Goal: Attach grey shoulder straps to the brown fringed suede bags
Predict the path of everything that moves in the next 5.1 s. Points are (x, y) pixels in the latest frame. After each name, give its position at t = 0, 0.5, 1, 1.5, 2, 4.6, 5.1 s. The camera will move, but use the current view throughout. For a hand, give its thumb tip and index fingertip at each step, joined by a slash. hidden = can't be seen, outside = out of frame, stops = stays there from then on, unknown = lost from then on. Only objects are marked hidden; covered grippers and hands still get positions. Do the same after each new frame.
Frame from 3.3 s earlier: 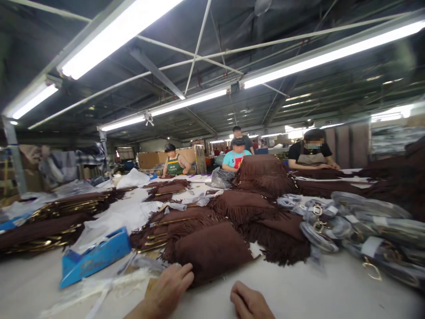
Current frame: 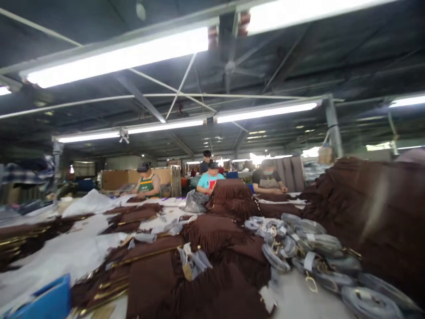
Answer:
brown fringed suede bag with gold zipper: (219, 300) (225, 302) (218, 305) (216, 309) (224, 315) hidden outside
coiled grey strap with gold clasps: (276, 258) (276, 258) (276, 258) (276, 258) (276, 258) (276, 258) (294, 271)
left hand: outside (189, 308)/(209, 282) outside outside outside unknown

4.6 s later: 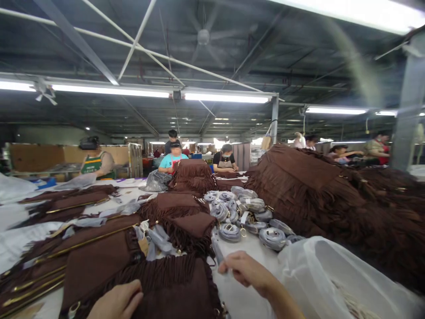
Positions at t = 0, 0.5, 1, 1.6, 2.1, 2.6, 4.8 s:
brown fringed suede bag with gold zipper: hidden (196, 276) (196, 276) (196, 276) (196, 276) (196, 276) (167, 306)
coiled grey strap with gold clasps: (230, 232) (234, 228) (224, 227) (183, 298) (193, 290) (207, 283) hidden
right hand: (224, 260)/(219, 271) (204, 291)/(203, 296) unknown

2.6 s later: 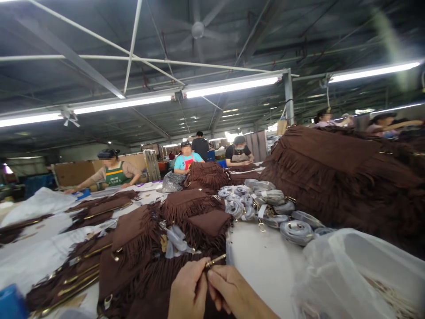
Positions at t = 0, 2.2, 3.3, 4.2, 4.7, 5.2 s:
brown fringed suede bag with gold zipper: (183, 282) (184, 301) (181, 299) (180, 301) (183, 295) (181, 290)
left hand: (206, 274)/(212, 263) (164, 276)/(159, 288) (160, 287)/(161, 289) (144, 300)/(152, 290) (148, 307)/(147, 317) (145, 295)/(149, 298)

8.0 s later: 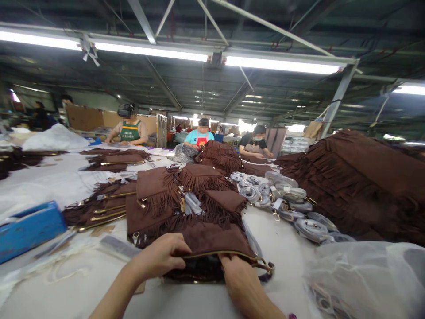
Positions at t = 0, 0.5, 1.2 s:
brown fringed suede bag with gold zipper: (209, 250) (208, 251) (210, 260)
left hand: (180, 261)/(187, 268) (190, 244)/(195, 250) (145, 279)/(163, 270)

